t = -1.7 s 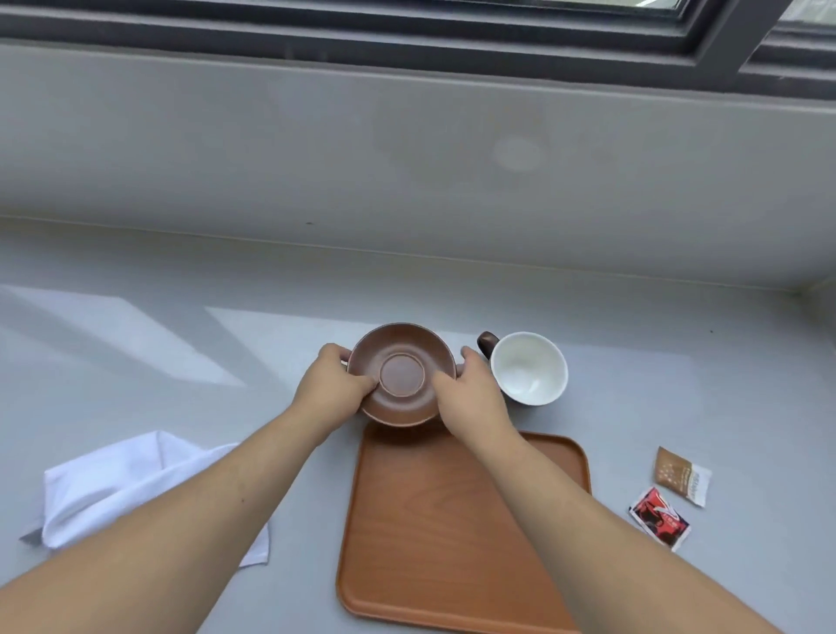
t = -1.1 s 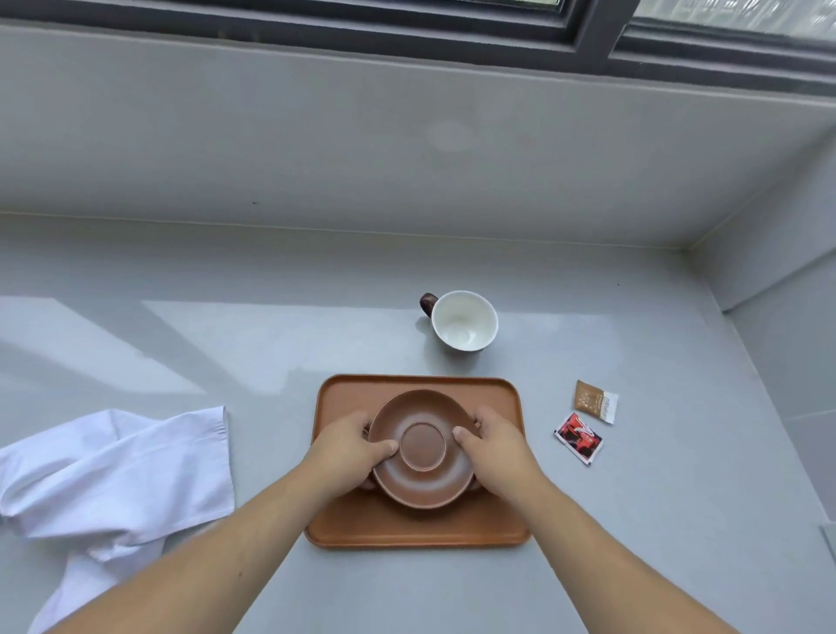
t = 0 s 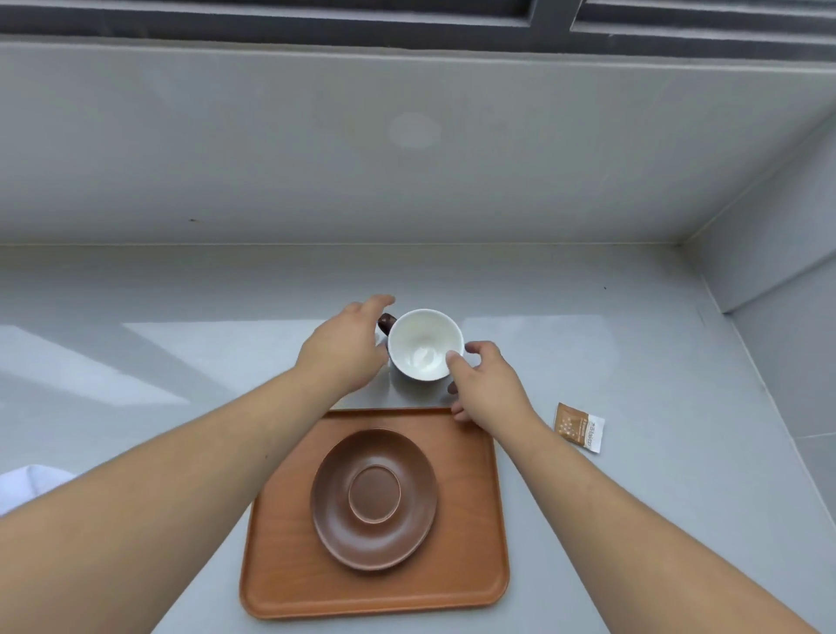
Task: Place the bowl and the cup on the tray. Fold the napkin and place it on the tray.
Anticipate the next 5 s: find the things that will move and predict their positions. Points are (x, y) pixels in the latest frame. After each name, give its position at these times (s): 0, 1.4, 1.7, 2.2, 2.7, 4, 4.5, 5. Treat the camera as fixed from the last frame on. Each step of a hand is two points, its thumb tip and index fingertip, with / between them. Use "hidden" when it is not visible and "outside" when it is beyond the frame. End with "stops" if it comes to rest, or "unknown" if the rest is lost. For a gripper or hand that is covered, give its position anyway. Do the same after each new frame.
brown cup with white interior: (425, 345) (372, 497) stops
white cloth napkin: (26, 486) (26, 486) (26, 486) (26, 486) (14, 566) outside outside outside
left hand: (383, 341)/(388, 299) (327, 519)/(312, 519) (327, 520)/(314, 507) (152, 586)/(136, 549) outside/(15, 577) outside outside outside
right hand: (452, 353)/(463, 347) (409, 498)/(403, 473) (408, 495)/(409, 467) (171, 570)/(177, 538) (112, 625)/(102, 595) outside (86, 578)/(89, 587) outside

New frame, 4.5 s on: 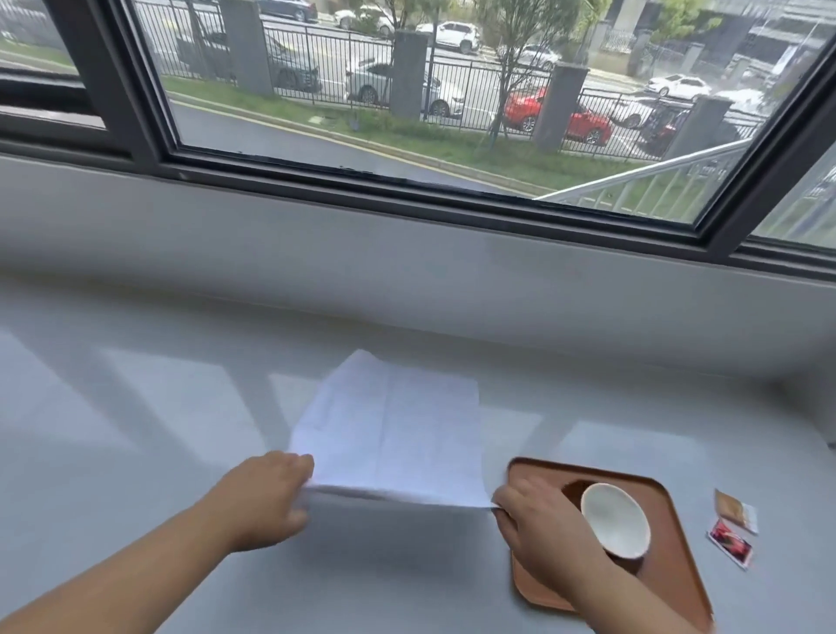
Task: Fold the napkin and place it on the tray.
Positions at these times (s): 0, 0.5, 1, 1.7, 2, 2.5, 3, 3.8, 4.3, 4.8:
white cloth napkin: (395, 434) (375, 493) (357, 468) (410, 418) (416, 430) (416, 432) (414, 435) (395, 448) (412, 256) (395, 419)
left hand: (296, 502)/(294, 492) (249, 583)/(262, 578) (375, 576)/(372, 525) (305, 404)/(290, 388) (276, 406)/(288, 395) (304, 377)/(294, 404) (317, 391)/(310, 409) (274, 375)/(266, 393) (224, 154)/(229, 142) (259, 448)/(259, 456)
right hand: (497, 517)/(503, 521) (478, 631)/(497, 618) (428, 517)/(454, 533) (535, 389)/(547, 410) (559, 388)/(568, 408) (550, 399)/(565, 418) (546, 403)/(558, 422) (529, 414)/(539, 430) (613, 197)/(608, 208) (540, 477)/(530, 473)

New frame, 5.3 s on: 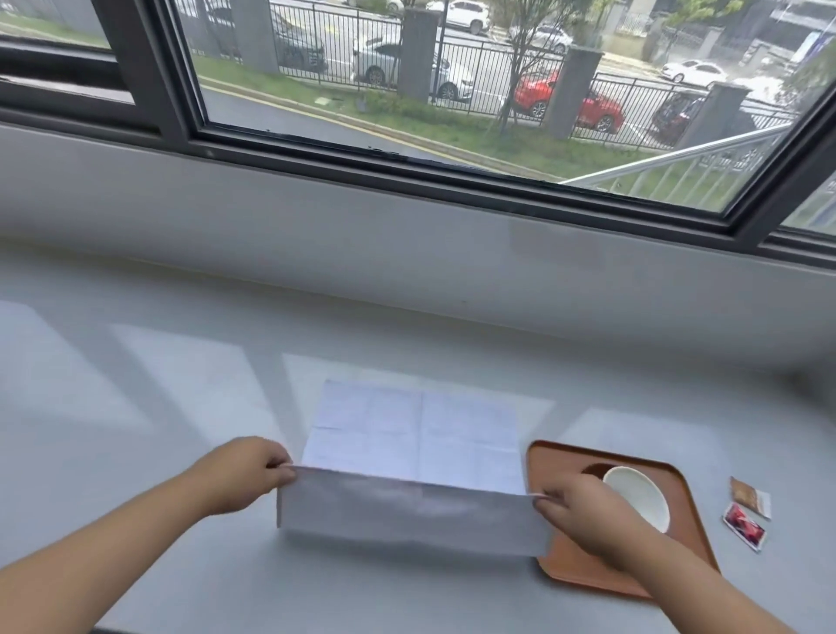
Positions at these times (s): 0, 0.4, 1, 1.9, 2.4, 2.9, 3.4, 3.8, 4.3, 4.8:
white cloth napkin: (415, 473) (423, 446) (415, 434) (429, 420) (422, 416) (426, 424) (419, 449) (438, 491) (459, 456) (451, 442)
left hand: (289, 472)/(277, 486) (318, 394)/(314, 405) (354, 403)/(341, 383) (339, 427)/(338, 429) (333, 395)/(320, 401) (332, 425)/(326, 426) (346, 488)/(346, 505) (354, 518)/(371, 491) (428, 528)/(432, 517) (438, 473)/(427, 492)
right hand: (540, 500)/(564, 518) (528, 417)/(539, 429) (502, 403)/(505, 390) (528, 423)/(526, 424) (513, 380)/(514, 373) (431, 468)/(427, 448) (391, 506)/(378, 487) (435, 558)/(416, 543) (492, 466)/(483, 470) (477, 402)/(465, 397)

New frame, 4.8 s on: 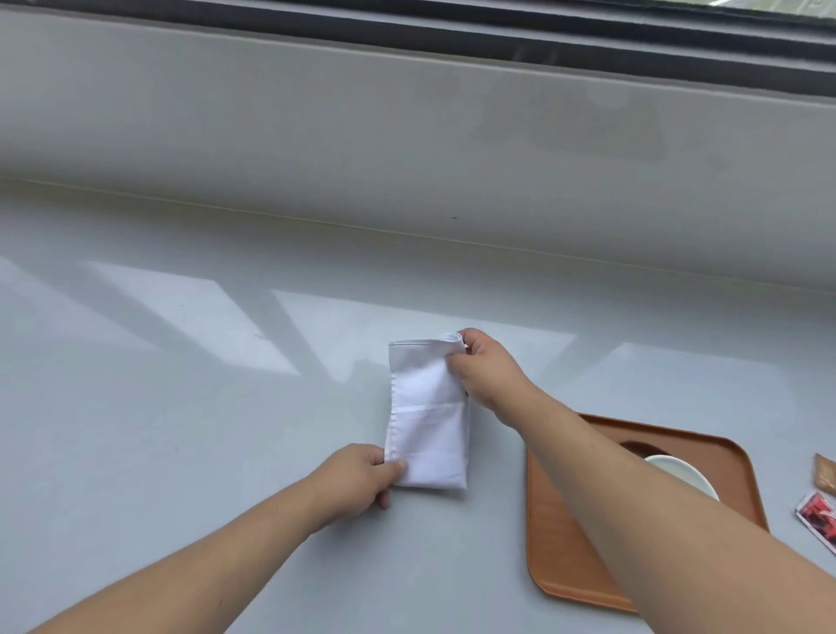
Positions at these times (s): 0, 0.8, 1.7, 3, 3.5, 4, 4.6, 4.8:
white cloth napkin: (427, 413) (422, 435) (427, 428) (515, 496) (529, 504) (553, 528) (553, 533) (556, 535)
left hand: (402, 460)/(385, 486) (390, 468)/(380, 478) (401, 423)/(380, 452) (499, 532)/(492, 541) (533, 533)/(497, 543) (560, 565)/(511, 561) (569, 573)/(517, 566) (570, 541)/(520, 546)
right hand: (458, 366)/(443, 358) (456, 511)/(444, 496) (446, 394)/(458, 404) (548, 478)/(542, 472) (568, 466)/(563, 464) (559, 494)/(576, 486) (548, 488)/(575, 487) (553, 479)/(567, 466)

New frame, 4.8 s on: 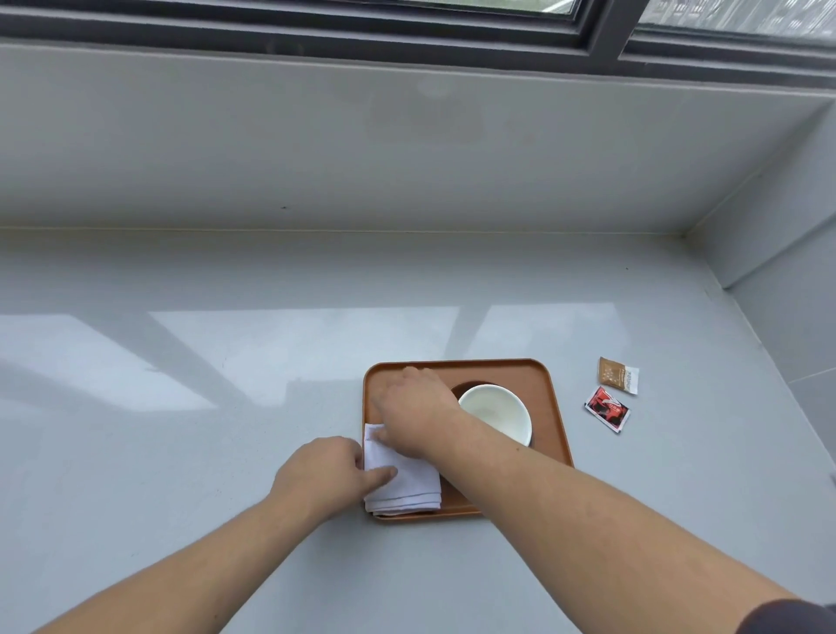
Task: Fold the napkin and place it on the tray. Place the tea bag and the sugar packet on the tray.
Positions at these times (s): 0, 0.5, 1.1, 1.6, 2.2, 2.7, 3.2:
white cloth napkin: (404, 473) (389, 483) stops
red tea bag packet: (606, 409) (612, 409) (619, 408) (596, 374) (505, 365) (504, 371) (506, 375)
brown and white sugar packet: (618, 375) (618, 375) (610, 376) (600, 355) (524, 374) (522, 387) (521, 385)
left hand: (389, 467)/(347, 483) (515, 381)/(507, 356) (637, 414)/(598, 386) (600, 372)/(593, 370) (504, 364)/(497, 357) (507, 373)/(490, 357) (509, 370)/(494, 346)
right hand: (373, 418)/(388, 406) (574, 367)/(578, 350) (636, 383)/(646, 366) (628, 350)/(634, 355) (543, 356)/(539, 356) (534, 366)/(543, 362) (530, 362)/(548, 357)

